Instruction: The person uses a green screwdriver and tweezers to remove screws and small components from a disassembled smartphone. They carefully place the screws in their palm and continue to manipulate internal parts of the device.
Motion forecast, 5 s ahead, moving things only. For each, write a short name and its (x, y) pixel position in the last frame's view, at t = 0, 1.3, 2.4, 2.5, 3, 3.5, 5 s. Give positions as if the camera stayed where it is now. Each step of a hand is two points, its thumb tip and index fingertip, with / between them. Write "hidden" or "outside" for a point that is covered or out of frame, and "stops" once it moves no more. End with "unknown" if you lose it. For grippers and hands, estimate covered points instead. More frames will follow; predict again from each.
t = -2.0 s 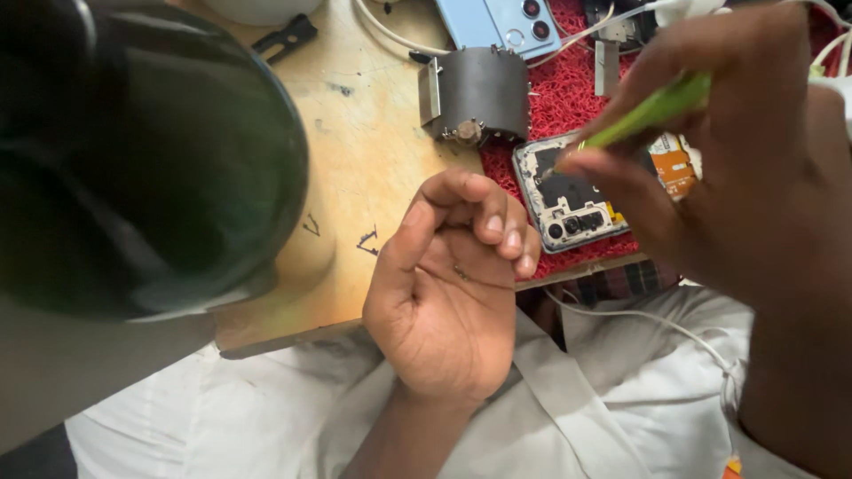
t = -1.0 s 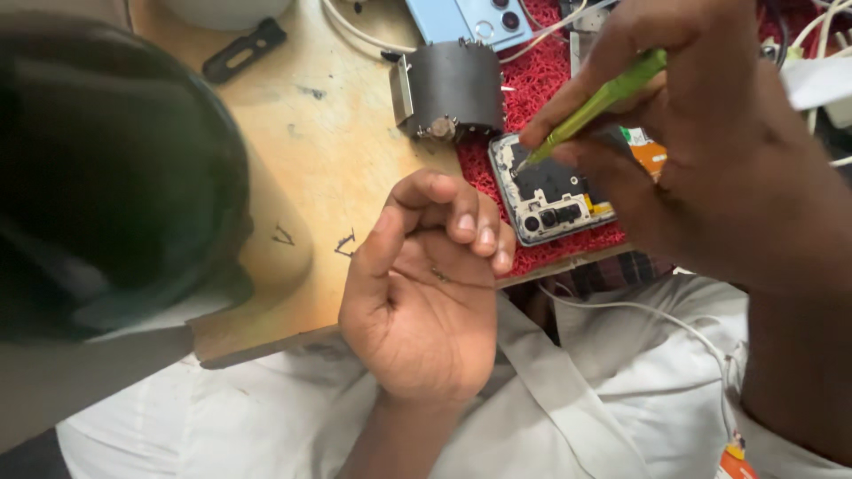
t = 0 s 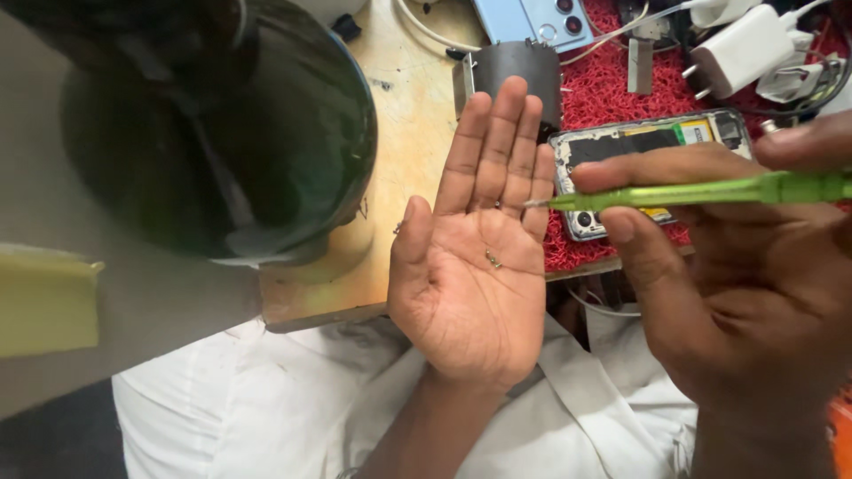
green screwdriver: (706, 193) (705, 204) (646, 253) (650, 256) (650, 255) (623, 250) (658, 261)
bunch of tiny screws: (491, 258) (497, 261) (494, 282) (495, 281) (482, 278) (486, 274) (491, 280)
left hand: (411, 198)/(483, 95) (405, 191)/(512, 85) (394, 199)/(495, 63) (394, 196)/(494, 60) (399, 182)/(485, 61) (407, 172)/(488, 60) (413, 198)/(502, 98)
right hand: (624, 209)/(640, 179) (649, 190)/(634, 178) (574, 188)/(548, 201) (574, 190)/(552, 208) (565, 200)/(571, 216) (558, 196)/(556, 202) (587, 262)/(590, 236)

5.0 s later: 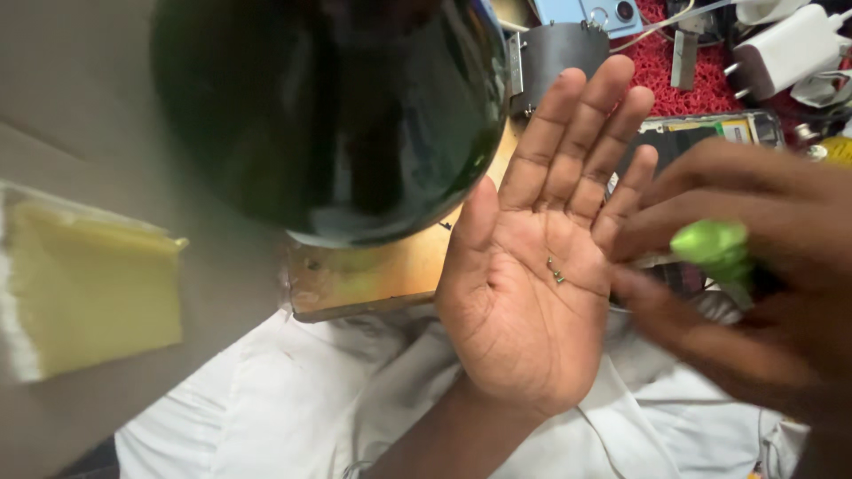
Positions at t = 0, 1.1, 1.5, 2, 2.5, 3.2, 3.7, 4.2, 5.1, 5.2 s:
green screwdriver: (722, 259) (713, 288) (697, 276) (754, 220) (793, 198) (799, 199) (801, 202) (820, 166) (807, 165) (807, 165)
bunch of tiny screws: (554, 270) (531, 267) (533, 268) (553, 275) hidden hidden hidden (559, 265) (552, 251) (554, 253)
left hand: (481, 175)/(576, 75) (439, 195)/(532, 122) (440, 197)/(537, 125) (534, 202)/(590, 164) (609, 229)/(613, 192) (610, 204)/(634, 197) (562, 190)/(589, 178) (505, 185)/(572, 182) (507, 178)/(574, 189) (506, 178)/(576, 187)
right hand: (639, 257)/(646, 231) (692, 279)/(680, 260) (666, 266)/(660, 237) (820, 206)/(758, 209) outside/(820, 201) outside/(818, 190) outside/(840, 191) (813, 153)/outside (779, 153)/(848, 120) (754, 159)/(827, 121)

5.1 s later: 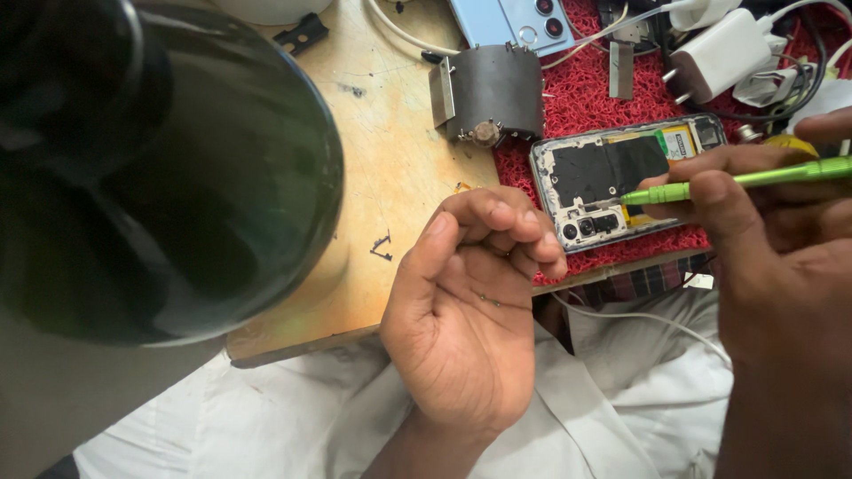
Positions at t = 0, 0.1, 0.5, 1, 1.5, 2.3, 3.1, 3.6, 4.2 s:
green screwdriver: (739, 181) (734, 184) (687, 177) (687, 154) (713, 173) (698, 274) (714, 240) (755, 212) (748, 204)
bunch of tiny screws: (485, 297) (486, 298) (490, 300) (489, 304) (511, 307) (498, 317) hidden hidden hidden
left hand: (435, 225)/(500, 233) (435, 225)/(502, 231) (434, 225)/(502, 227) (434, 229)/(497, 214) (430, 230)/(521, 165) (394, 234)/(502, 127) (485, 244)/(544, 179) (557, 252)/(554, 214) (564, 253)/(558, 204)
right hand: (711, 171)/(773, 134) (685, 179)/(748, 141) (635, 180)/(702, 126) (632, 182)/(718, 107) (658, 190)/(759, 133) (635, 280)/(615, 256) (723, 227)/(701, 208) (818, 196)/(755, 195) (819, 183)/(756, 191)

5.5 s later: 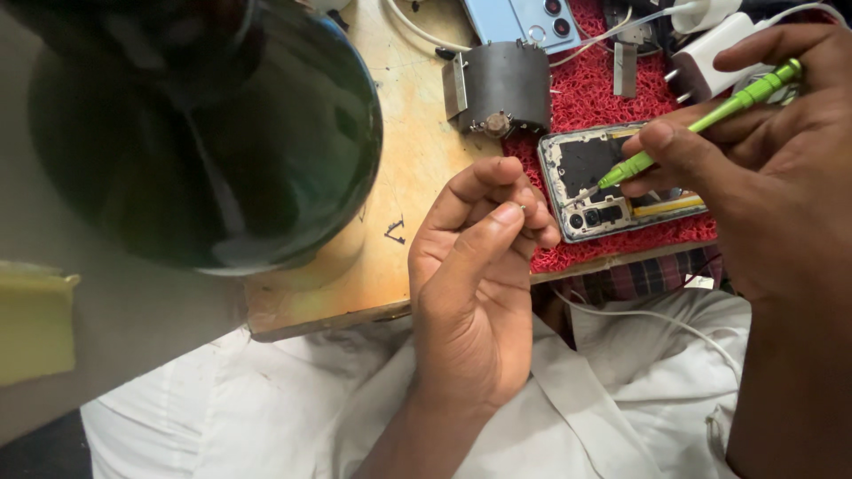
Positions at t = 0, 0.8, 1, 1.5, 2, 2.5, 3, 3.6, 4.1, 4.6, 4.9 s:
green screwdriver: (692, 129) (688, 119) (693, 119) (675, 159) (667, 159) (668, 160) (670, 158) (679, 146) (663, 155) (659, 155) (666, 156)
left hand: (507, 213)/(513, 168) (535, 208)/(537, 173) (531, 207)/(535, 166) (522, 205)/(525, 166) (524, 208)/(524, 162) (554, 220)/(551, 178) (551, 212)/(547, 165) (548, 211)/(546, 167) stops
right hand: (663, 114)/(739, 55) (641, 104)/(728, 43) (643, 110)/(731, 48) (622, 177)/(701, 108) (601, 174)/(703, 102) (613, 168)/(725, 109) (639, 175)/(710, 119) (612, 161)/(725, 81) (602, 176)/(695, 112) (616, 168)/(712, 91) (614, 170)/(717, 100)

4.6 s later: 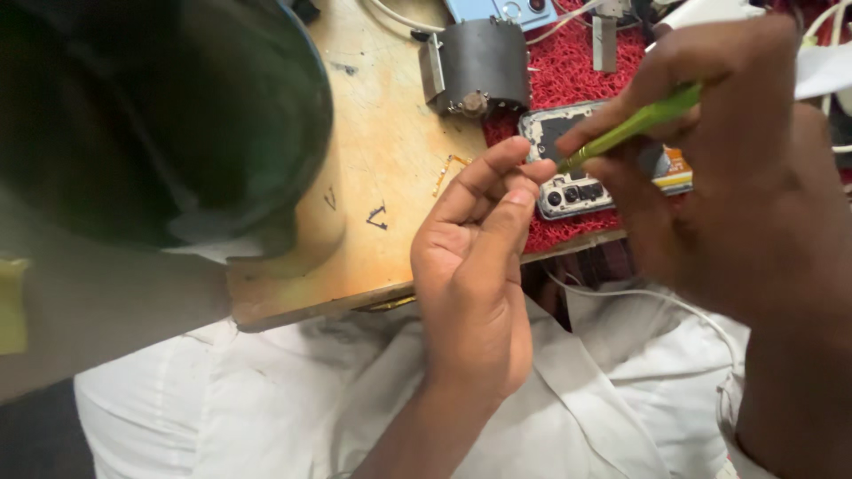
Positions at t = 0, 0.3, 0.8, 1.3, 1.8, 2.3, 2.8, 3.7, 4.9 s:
green screwdriver: (628, 128) (636, 128) (737, 111) (636, 202) (586, 228) (615, 161) (721, 168) (692, 218) (769, 237)
left hand: (519, 196)/(520, 147) (517, 194)/(518, 147) (519, 194)/(514, 146) (538, 203)/(527, 148) (506, 190)/(522, 152) (439, 181)/(517, 142) (427, 177)/(507, 127) (427, 168)/(506, 122) outside
right hand: (589, 144)/(675, 56) (586, 146)/(682, 65) (716, 106)/(770, 47) (573, 196)/(577, 168) (589, 223)/(574, 187) (581, 174)/(579, 146) (639, 177)/(632, 164) (621, 194)/(625, 174) (759, 184)/(691, 191)

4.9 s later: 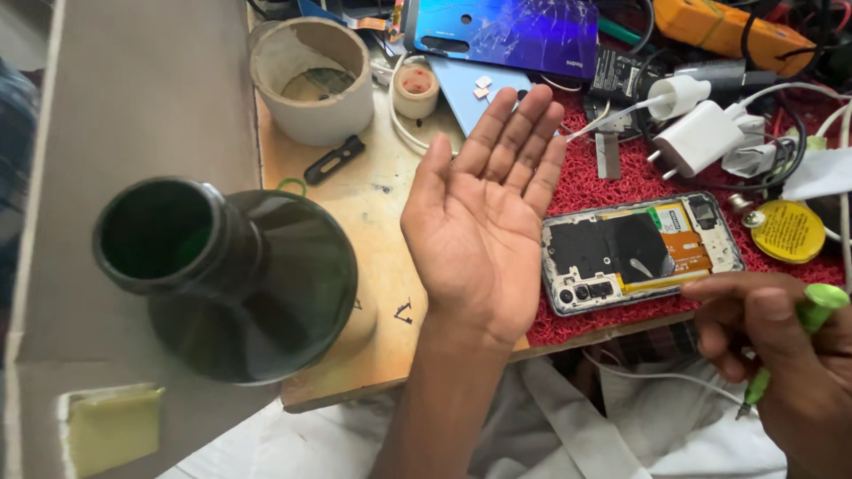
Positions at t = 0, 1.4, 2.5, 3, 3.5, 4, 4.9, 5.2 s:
green screwdriver: (785, 346) (737, 264) (719, 275) (714, 256) (706, 281) (696, 282) (796, 125) hidden
left hand: (440, 135)/(513, 93) (597, 328)/(583, 206) (585, 314)/(575, 197) (585, 317)/(573, 194) (584, 315)/(571, 199) (585, 315)/(571, 204) (579, 333)/(565, 268) (559, 384)/(530, 363)
right hand: (768, 293)/(703, 291) (695, 278)/(743, 198) (662, 288)/(713, 250) (654, 281)/(711, 236) (683, 298)/(670, 271) (686, 290)/(681, 278) (684, 181)/(671, 134) (513, 236)/(488, 160)

